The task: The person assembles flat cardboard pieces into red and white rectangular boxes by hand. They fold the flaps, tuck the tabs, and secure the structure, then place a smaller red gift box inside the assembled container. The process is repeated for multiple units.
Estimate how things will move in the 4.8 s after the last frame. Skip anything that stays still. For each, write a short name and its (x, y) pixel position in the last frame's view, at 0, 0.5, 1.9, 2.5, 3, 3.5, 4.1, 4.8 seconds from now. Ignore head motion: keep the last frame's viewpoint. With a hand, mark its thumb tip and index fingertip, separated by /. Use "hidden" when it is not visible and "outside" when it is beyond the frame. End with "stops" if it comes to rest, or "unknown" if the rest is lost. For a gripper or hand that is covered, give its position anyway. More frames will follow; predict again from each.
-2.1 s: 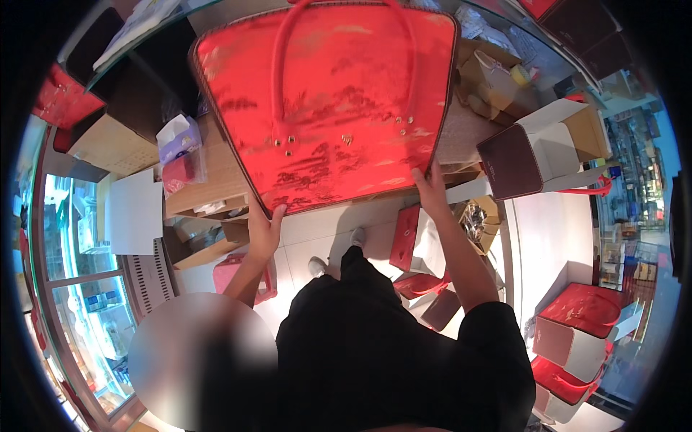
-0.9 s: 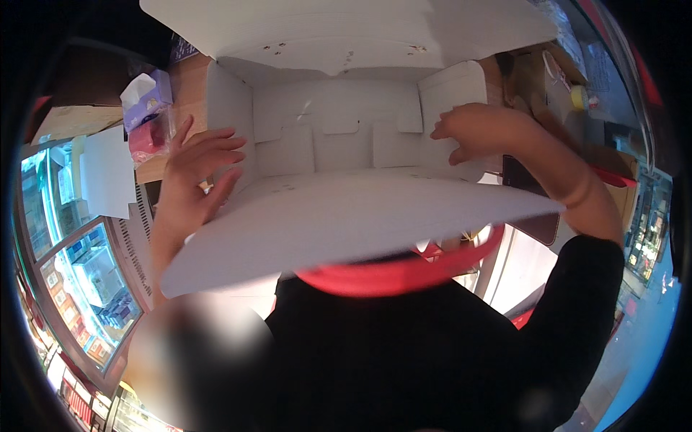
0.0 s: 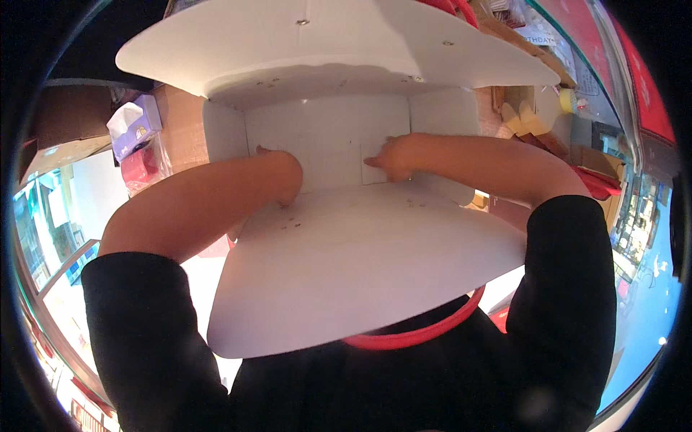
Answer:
red gift box with handles: (341, 157) (342, 150) (297, 115) stops
white and brown cardboard insert: (95, 194) (95, 194) (107, 188) (113, 174) (109, 186) (106, 187) (98, 248) (168, 249)
left hand: (278, 205)/(283, 178) (287, 192)/(291, 155) (131, 223)/(133, 229) (139, 211)/(141, 209) (126, 225)/(129, 224) (119, 224)/(122, 226) (134, 284)/(136, 266) (142, 315)/(133, 296)
right hand: (393, 187)/(368, 162) (399, 176)/(373, 148) (336, 226)/(336, 224) (137, 173)/(134, 150) (137, 169)/(143, 152) (132, 170)/(135, 149) (128, 241)/(121, 238) (302, 281)/(276, 231)

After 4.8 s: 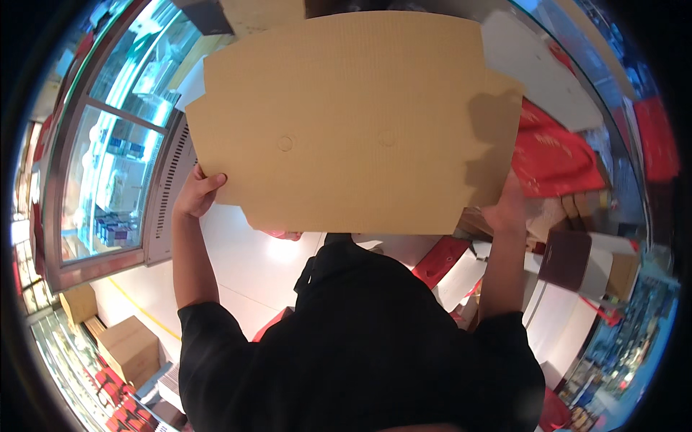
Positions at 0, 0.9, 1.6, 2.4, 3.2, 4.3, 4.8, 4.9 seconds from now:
white and brown cardboard insert: (351, 124) (459, 171) (511, 213) (490, 159) (412, 158) (376, 178) (460, 228) (464, 246)
left hand: (222, 174)/(225, 155) (276, 138)/(294, 117) (466, 192)/(521, 90) (431, 191)/(417, 152) (334, 205)/(270, 114) (166, 264)/(135, 258) (272, 233)/(221, 152) (311, 253)/(237, 152)
right hand: (505, 173)/(490, 144) (515, 253)/(512, 229) (533, 269)/(540, 248) (514, 220)/(538, 197) (422, 243)/(460, 201) (456, 199)/(484, 166) (506, 273)/(548, 237) (503, 280)/(542, 247)

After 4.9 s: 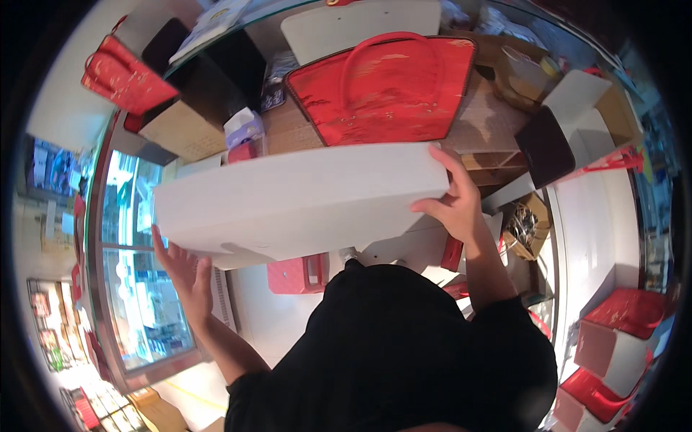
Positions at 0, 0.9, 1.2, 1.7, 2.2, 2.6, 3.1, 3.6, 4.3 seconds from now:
white and brown cardboard insert: (303, 203) (342, 4) (363, 9) (390, 23) (385, 73) (388, 93) (391, 131) (390, 140) (391, 142)
left hand: (206, 257)/(162, 226) (229, 31)/(174, 24) (289, 46)/(243, 26) (285, 71)/(244, 55) (310, 101)/(285, 77) (324, 106)/(323, 86) (336, 119)/(335, 120) (346, 131)/(347, 128) (364, 162)/(362, 125)

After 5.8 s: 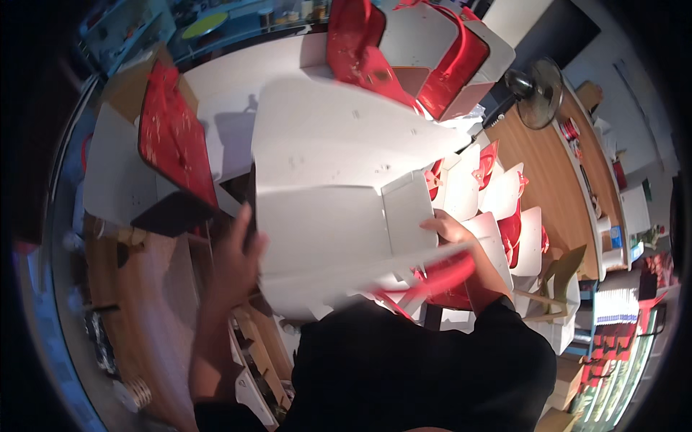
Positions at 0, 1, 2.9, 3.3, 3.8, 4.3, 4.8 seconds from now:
red gift box with handles: (346, 216) (239, 94) stops
red gift box with handles and clasp strap: (470, 67) (456, 76) (471, 204) outside outside stops
left hand: (257, 237)/(245, 210) (269, 307)/(268, 308) (350, 269)/(262, 255) (255, 423)/(239, 430) (257, 431)/(250, 431) outside outside
right hand: (421, 224)/(411, 219) (475, 80)/(474, 92) (496, 184)/(486, 167) (223, 307)/(213, 303) (178, 297)/(182, 302) (243, 383)/(247, 380) outside

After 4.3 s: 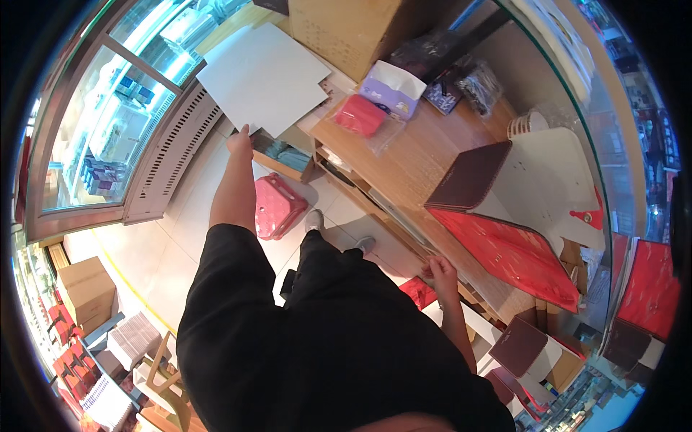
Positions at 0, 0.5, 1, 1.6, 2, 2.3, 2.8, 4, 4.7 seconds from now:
white and brown cardboard insert: (263, 78) (233, 72) (268, 72) (295, 151) (309, 121) (323, 100) (325, 118) (281, 64) (200, 147)
left hand: (248, 125)/(246, 131) (213, 138)/(214, 136) (166, 140)/(170, 128) (178, 116)/(191, 101) (189, 128)/(196, 116) (190, 112)/(208, 101) (199, 102)/(216, 91) (237, 104)/(237, 85) (222, 63)/(241, 50)
right hand: (431, 260)/(426, 259) (356, 220)/(360, 197) (398, 125)/(399, 97) (476, 170)/(477, 140) (443, 167)/(448, 148) (436, 167)/(440, 140) (428, 185)/(449, 161) (350, 142)/(389, 100) (281, 182)/(305, 121)

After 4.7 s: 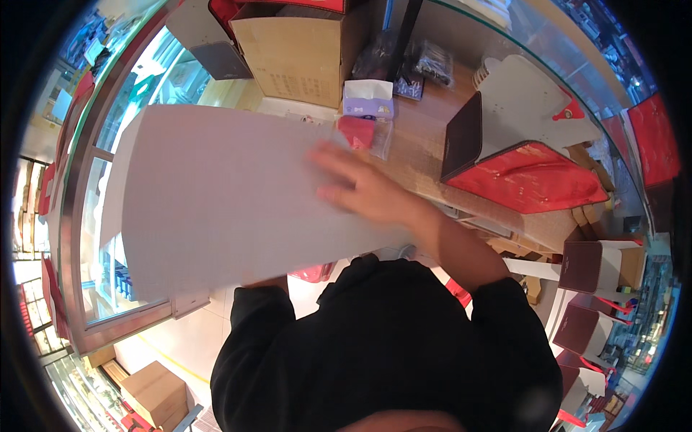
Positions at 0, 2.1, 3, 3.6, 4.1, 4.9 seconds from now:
white and brown cardboard insert: (243, 200) (608, 136) (543, 153) (506, 178) (488, 195) (487, 183)

